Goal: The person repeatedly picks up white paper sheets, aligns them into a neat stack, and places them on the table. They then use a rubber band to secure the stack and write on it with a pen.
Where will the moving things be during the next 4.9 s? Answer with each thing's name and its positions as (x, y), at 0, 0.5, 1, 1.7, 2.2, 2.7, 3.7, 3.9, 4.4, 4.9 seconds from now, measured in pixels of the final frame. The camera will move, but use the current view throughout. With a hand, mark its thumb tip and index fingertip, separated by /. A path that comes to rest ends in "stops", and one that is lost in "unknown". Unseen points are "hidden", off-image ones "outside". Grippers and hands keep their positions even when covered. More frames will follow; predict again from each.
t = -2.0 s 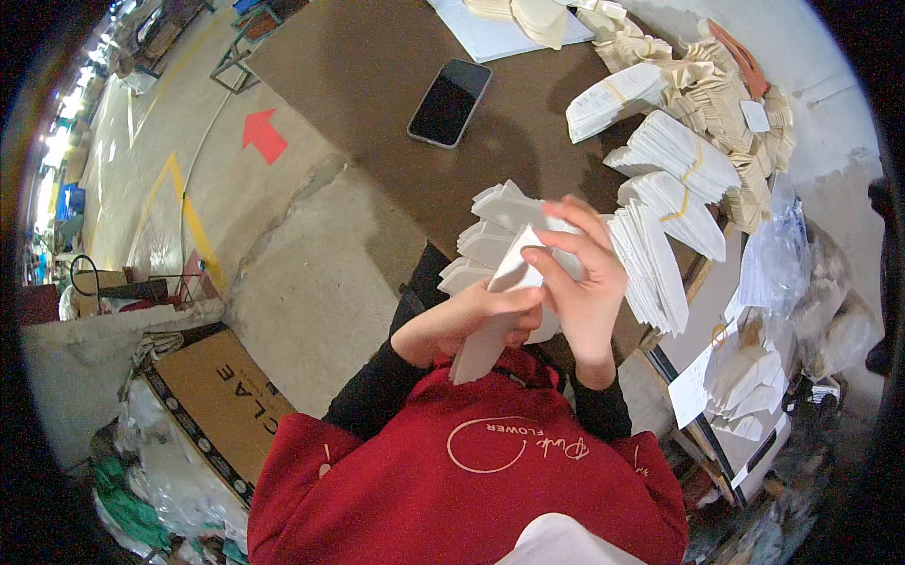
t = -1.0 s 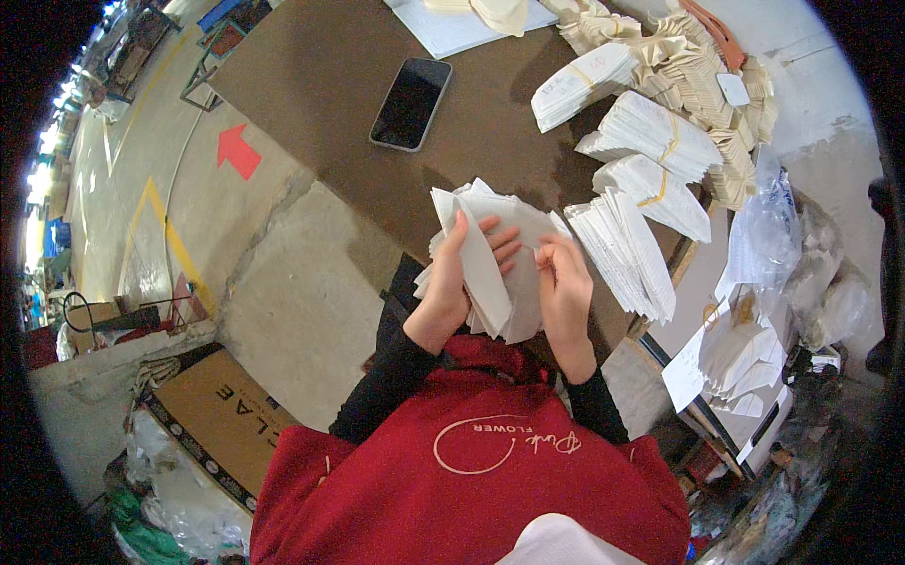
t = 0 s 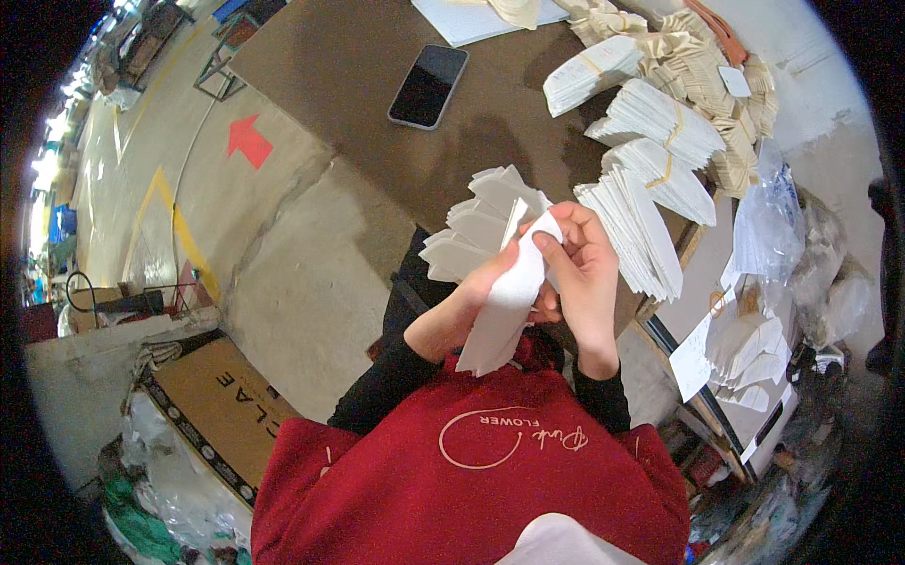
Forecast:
stack of white paper strips: (498, 290) (408, 261) (431, 256) (431, 287) (436, 246) (440, 234) (425, 243) (440, 234) (465, 254) (457, 271)
fanned pile of white paper: (484, 229) (509, 248) (508, 245) (508, 242) (515, 239) (517, 241) (510, 239) (513, 236) (519, 237) (508, 239)
thin bunch of white paper strips: hidden hidden hidden (506, 293) (625, 295) (506, 235) (475, 235) (501, 260) (690, 283) (491, 189)
left hand: (514, 235)/(550, 243) (423, 225)/(437, 228) (440, 260)/(422, 228) (441, 294)/(449, 261) (458, 250)/(438, 216) (452, 234)/(442, 203) (454, 230)/(446, 222) (467, 230)/(457, 223) (473, 258)/(475, 218) (470, 280)/(473, 237)
right hand: (541, 238)/(547, 212) (505, 295)/(516, 261) (497, 306)/(516, 265) (501, 303)/(511, 286) (606, 281)/(605, 297) (530, 251)/(533, 223) (472, 243)/(483, 216) (474, 272)/(500, 246) (751, 300)/(758, 239) (494, 195)/(490, 166)

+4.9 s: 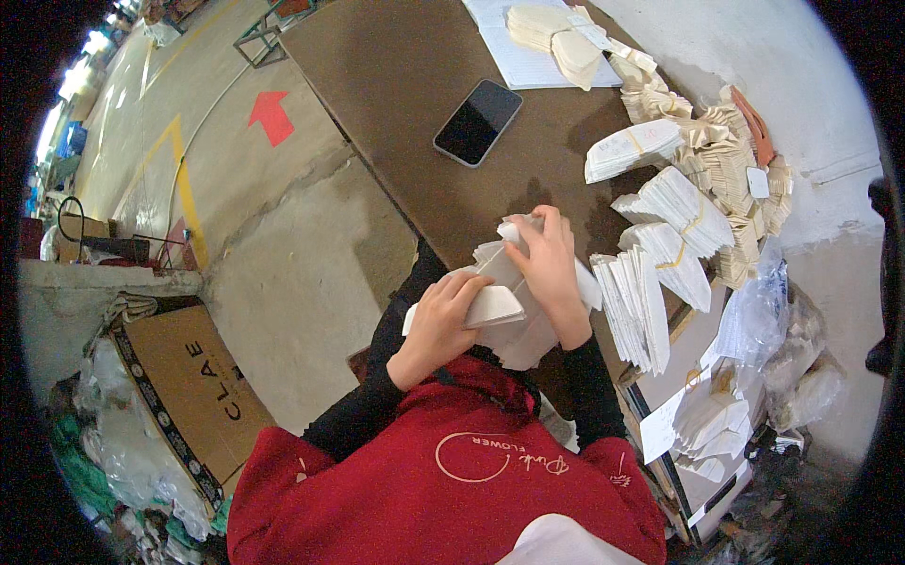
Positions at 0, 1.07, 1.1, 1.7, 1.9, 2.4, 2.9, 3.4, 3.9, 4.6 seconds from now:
stack of white paper strips: (467, 309) (483, 290) (483, 286) (473, 317) (416, 282) (421, 278) (420, 269) (421, 263) (406, 271) (446, 249)
fanned pile of white paper: (520, 290) (532, 299) (533, 300) (523, 283) (518, 288) (499, 280) stops
thin bunch of white paper strips: (513, 237) (694, 390) (679, 392) (479, 314) hidden hidden hidden hidden hidden hidden
thin bunch of white paper strips: hidden hidden hidden hidden hidden hidden (462, 247) (503, 339) (496, 237) (499, 241)
left hand: (476, 320)/(489, 282) (497, 304)/(499, 259) (503, 298)/(498, 252) (508, 306)/(506, 292) (441, 258)/(436, 250) (444, 256)/(433, 252) (446, 247)/(432, 245) (448, 245)/(428, 245) (429, 246)/(413, 241) (464, 243)/(442, 220)
right hand: (514, 244)/(518, 215) (744, 412)/(763, 360) (739, 403)/(754, 355) (520, 297)/(539, 259) (519, 311)/(560, 279) (499, 256)/(504, 223) (459, 246)/(475, 224) (496, 361)/(528, 355) (489, 241)/(499, 218) (487, 234)/(505, 239)

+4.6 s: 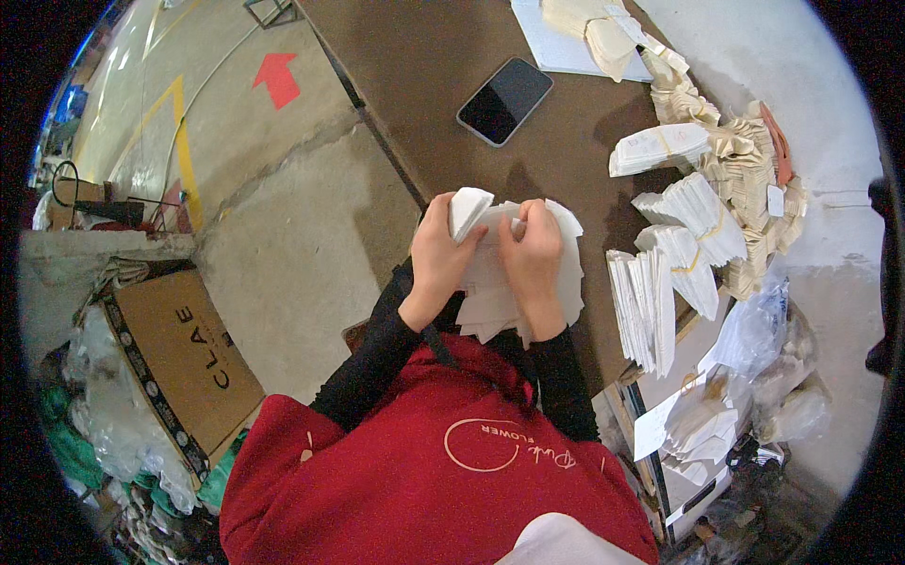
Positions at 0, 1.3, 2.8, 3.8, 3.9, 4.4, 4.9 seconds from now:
stack of white paper strips: (460, 229) (472, 218) (521, 336) (502, 290) (519, 308) (542, 337) (523, 303)
fanned pile of white paper: (518, 268) (543, 280) (588, 292) stops
thin bunch of white paper strips: (516, 226) (689, 476) (529, 338) (576, 401) (554, 365) (549, 341) (569, 352)
left hand: (479, 225)/(457, 198) (495, 230)/(471, 191) (546, 286)/(559, 320) (510, 223)/(539, 261) (538, 251)/(560, 278) (569, 295)/(577, 322) (535, 244)/(558, 286)
right hand: (504, 217)/(523, 224) (750, 531)/(738, 514) (560, 311)/(589, 298) (656, 378)/(662, 375) (608, 335)/(623, 321) (595, 305)/(604, 301) (601, 357)/(605, 353)

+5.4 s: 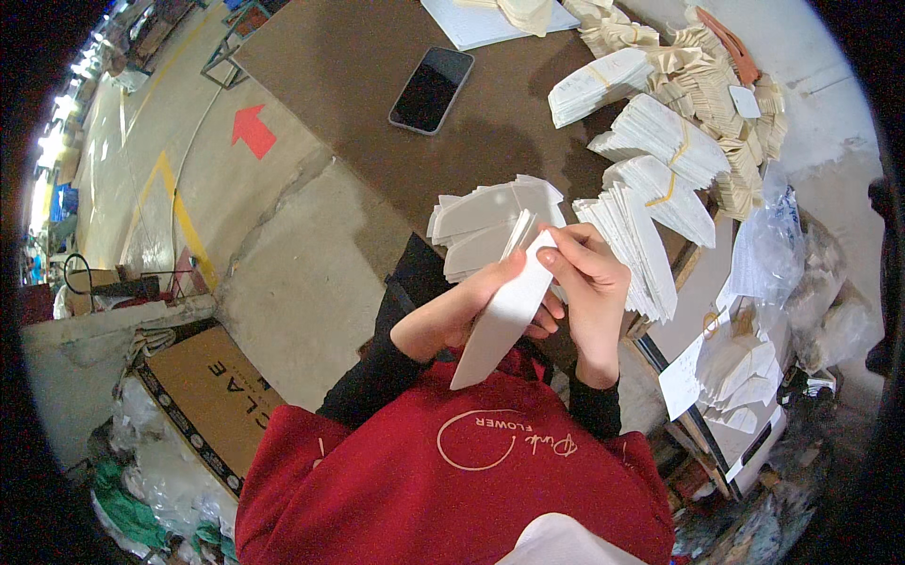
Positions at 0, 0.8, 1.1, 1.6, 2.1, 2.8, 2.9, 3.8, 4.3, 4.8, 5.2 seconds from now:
stack of white paper strips: (503, 308) (442, 227) (446, 226) (447, 228) (449, 225) (483, 224) (483, 221) (450, 302) (409, 226) (429, 285) (427, 263)
fanned pile of white paper: (492, 223) (502, 254) (504, 255) (503, 259) (504, 260) (513, 268) (514, 268) (484, 257) (500, 253) (507, 251) (518, 257)
white paper strip: hidden hidden hidden (523, 199) (547, 227) (559, 332) (600, 374) (453, 305) hidden hidden hidden
thin bunch of white paper strips: hidden hidden hidden hidden hidden hidden hidden hidden (467, 285) (526, 312) (589, 341)
left hand: (522, 243)/(556, 282) (470, 228)/(448, 200) (475, 231)/(449, 200) (478, 231)/(448, 201) (481, 228)/(452, 204) (499, 224)/(498, 190) (500, 226)/(499, 192) (461, 264)/(504, 265) (432, 228)/(411, 210) (444, 301)/(436, 270) (445, 266)/(431, 255)
right hand: (542, 256)/(541, 230) (520, 211)/(545, 189) (518, 204)/(545, 183) (515, 190)/(522, 187) (546, 216)/(549, 205) (577, 367)/(571, 360) (657, 417)/(656, 416) (487, 249)/(478, 223) (482, 304)/(488, 266) (446, 303)/(457, 276) (616, 403)/(624, 346)

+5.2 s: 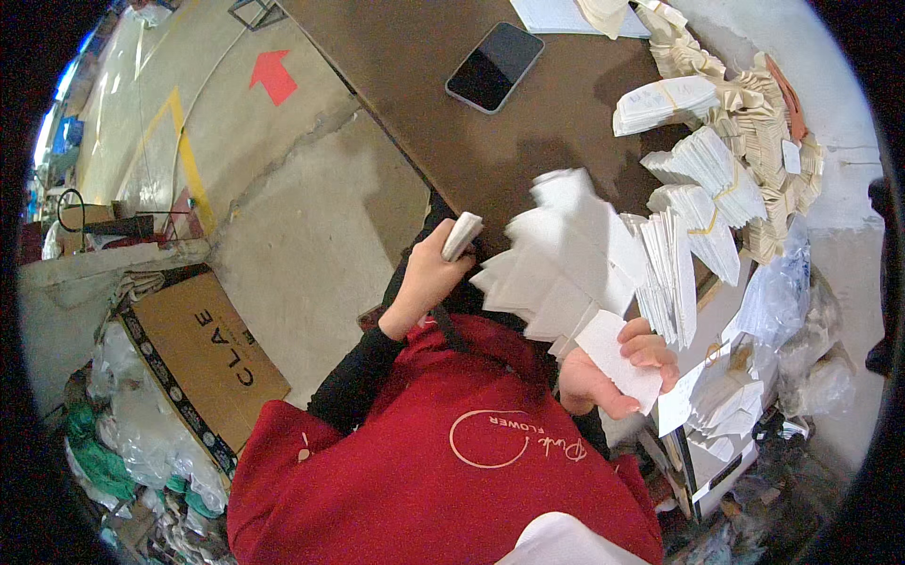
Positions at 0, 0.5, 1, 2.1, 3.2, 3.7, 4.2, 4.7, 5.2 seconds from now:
stack of white paper strips: (455, 246) (472, 257) (474, 257) (453, 265) (464, 275) (484, 260) stops
fanned pile of white paper: (563, 261) (546, 236) (547, 232) (545, 228) (542, 244) (546, 229) (549, 226) (548, 225) (558, 243)
thin bunch of white paper strips: (619, 359) (555, 297) (707, 382) (540, 230) (534, 169) (534, 167) (540, 171) (554, 189) (638, 298)
left hand: (475, 252)/(460, 237) (498, 261)/(493, 225) (493, 262)/(491, 223) (474, 271)/(499, 221) (489, 280)/(496, 233) (508, 267)/(516, 215) stops
right hand: (636, 422)/(650, 369) (552, 316)/(562, 267) (760, 426)/(779, 365) (531, 213)/(553, 214) (531, 186)/(526, 157) (522, 172)/(537, 158) (530, 171)/(551, 157) (534, 180)/(562, 179) (682, 358)/(683, 328)

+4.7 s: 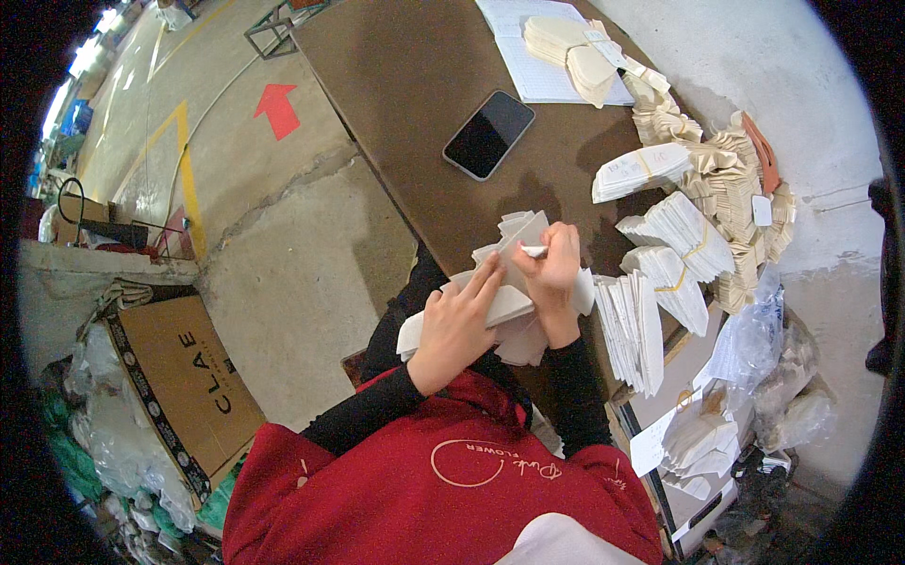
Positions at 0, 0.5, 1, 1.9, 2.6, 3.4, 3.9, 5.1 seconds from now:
stack of white paper strips: (467, 315) (468, 318) (479, 306) (489, 343) (472, 311) (497, 351) (465, 312) (474, 312)
thin bunch of white paper strips: (534, 251) (606, 350) (605, 421) (520, 300) (567, 290) (526, 325) (546, 437) hidden
left hand: (485, 323)/(497, 270) (484, 323)/(496, 275) (507, 327)/(503, 281) (513, 324)/(520, 301) (471, 294)/(508, 268) (510, 330)/(538, 322) (443, 243)/(491, 270) (472, 288)/(477, 252)
right hand: (517, 242)/(542, 242) (646, 401)/(649, 375) (666, 366)/(669, 372) (555, 303)/(595, 258) (564, 362)/(584, 313) (548, 330)/(579, 285) (602, 489)/(593, 478) (476, 371)/(519, 311)

